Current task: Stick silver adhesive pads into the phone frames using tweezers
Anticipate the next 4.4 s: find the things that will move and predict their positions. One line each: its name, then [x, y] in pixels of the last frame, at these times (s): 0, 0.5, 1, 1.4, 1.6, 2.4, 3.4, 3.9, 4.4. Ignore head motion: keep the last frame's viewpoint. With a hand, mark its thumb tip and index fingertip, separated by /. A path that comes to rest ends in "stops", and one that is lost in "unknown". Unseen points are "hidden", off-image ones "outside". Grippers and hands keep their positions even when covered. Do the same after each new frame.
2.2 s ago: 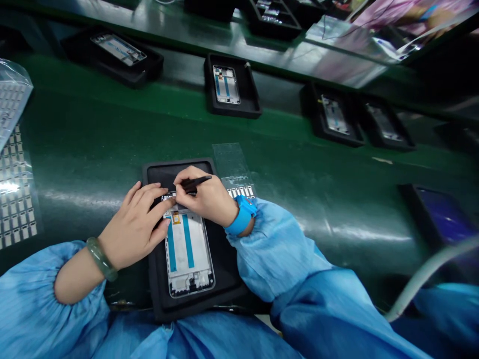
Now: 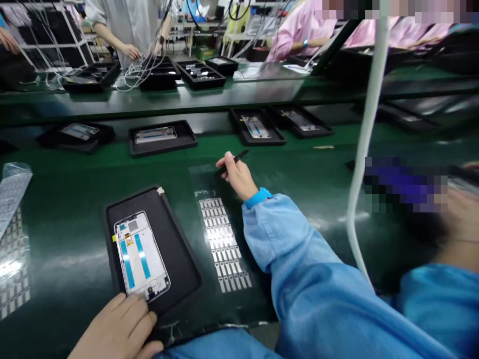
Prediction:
black tweezers: [234, 162] [242, 183] [226, 200] [234, 201] [234, 197] [235, 197] [261, 192] [234, 188] [231, 187]
right hand: [224, 155]/[217, 166] [227, 182]/[226, 188] [217, 203]/[216, 196] [215, 201]/[220, 210] [215, 202]/[218, 206] [214, 204]/[222, 208] [250, 185]/[236, 187] [220, 184]/[223, 189] [219, 183]/[223, 188]

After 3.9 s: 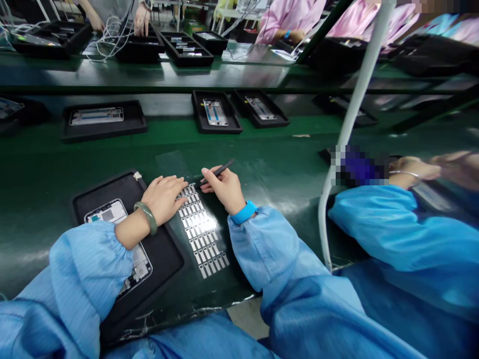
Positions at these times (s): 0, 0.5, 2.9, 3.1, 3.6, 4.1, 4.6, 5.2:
black tweezers: [216, 174] [213, 173] hidden [116, 174] [113, 182] [113, 185] [114, 185] [113, 180]
small silver adhesive pad: hidden hidden hidden [96, 195] [98, 210] stops
left hand: [186, 197]/[189, 185] [186, 198]/[190, 187] [109, 228]/[111, 227] [83, 224]/[88, 209] [92, 234]/[96, 221] [92, 235]/[96, 223] [92, 234]/[101, 219] [94, 233]/[104, 216]

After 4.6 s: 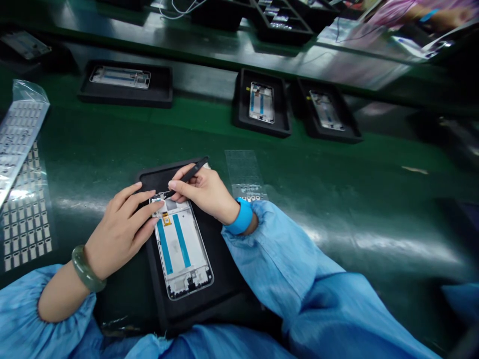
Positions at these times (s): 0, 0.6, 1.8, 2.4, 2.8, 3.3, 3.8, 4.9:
black tweezers: [189, 176] [192, 171] [185, 181] [184, 180] [183, 182] [180, 185] [178, 176] [180, 176]
right hand: [166, 182]/[174, 181] [171, 176]/[176, 172] [166, 187]/[166, 185] [166, 186]/[169, 184] [165, 188]/[166, 186] [162, 190]/[162, 188] [161, 183]/[164, 181] [164, 183]/[166, 182]

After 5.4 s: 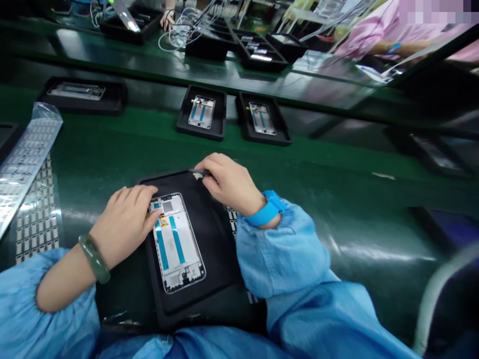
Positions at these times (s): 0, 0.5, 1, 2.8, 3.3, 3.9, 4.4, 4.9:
black tweezers: [199, 171] [201, 195] hidden [275, 197] [270, 197] [271, 196] [270, 194] [272, 197]
black tray with phone frame: [190, 245] [184, 245] [190, 124] [157, 106] stops
black tray with phone frame: [202, 113] [198, 113] [145, 140] [191, 245] stops
small silver adhesive pad: hidden hidden hidden hidden hidden hidden [242, 207] [235, 214]
left hand: [161, 206]/[161, 190] [188, 139]/[187, 131] [132, 192]/[132, 185] [252, 274]/[257, 252] [245, 246]/[246, 229] [243, 245]/[245, 229] [243, 245]/[247, 230] [233, 218]/[227, 223]
right hand: [208, 175]/[194, 173] [209, 188]/[194, 187] [210, 143]/[205, 136] [257, 193]/[261, 196] [253, 193]/[258, 196] [251, 193]/[255, 196] [253, 191]/[256, 192] [251, 197]/[248, 194]

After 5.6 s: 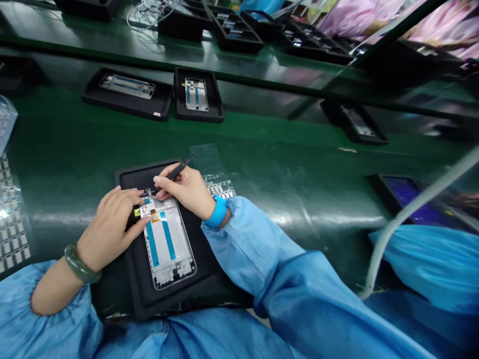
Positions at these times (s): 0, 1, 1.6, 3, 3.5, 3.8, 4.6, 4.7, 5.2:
black tweezers: [174, 175] [174, 177] [173, 178] [169, 171] [165, 178] stops
left hand: [148, 219]/[145, 203] [149, 220]/[145, 207] [149, 220]/[145, 205] [147, 216]/[153, 199] stops
right hand: [151, 180]/[160, 180] [151, 185]/[159, 184] [151, 185]/[159, 183] [151, 181]/[154, 174] [151, 183]/[152, 181] stops

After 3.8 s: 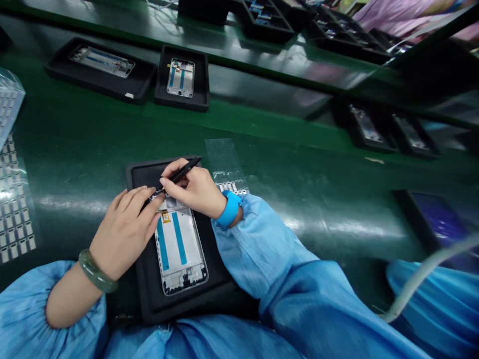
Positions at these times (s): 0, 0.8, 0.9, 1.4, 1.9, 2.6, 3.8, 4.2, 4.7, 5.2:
black tweezers: [180, 175] [178, 178] [178, 178] [180, 177] [175, 176] [182, 178] [174, 184] [201, 156] [221, 128] [277, 129]
black tray with phone frame: [181, 241] [181, 241] [181, 241] [181, 241] [181, 241] [181, 241] [181, 241] [181, 241] [180, 187] [219, 94]
black tray with phone frame: [182, 79] [182, 79] [182, 79] [182, 79] [182, 79] [182, 79] [182, 79] [182, 79] [182, 79] [133, 63]
left hand: [157, 214]/[164, 196] [157, 215]/[164, 196] [159, 216]/[164, 196] [165, 219]/[164, 196] [165, 218]/[165, 196] [165, 219]/[164, 197] [166, 219]/[164, 198] [163, 216]/[165, 200] [117, 173]/[113, 155] [136, 102]/[129, 88]
right hand: [162, 180]/[164, 178] [161, 184]/[162, 181] [161, 183]/[162, 181] [165, 182]/[164, 180] [163, 182]/[160, 180] [166, 182]/[167, 181] [160, 186]/[159, 185] [176, 162]/[173, 162] [215, 131]/[215, 132] [267, 122]/[253, 131]

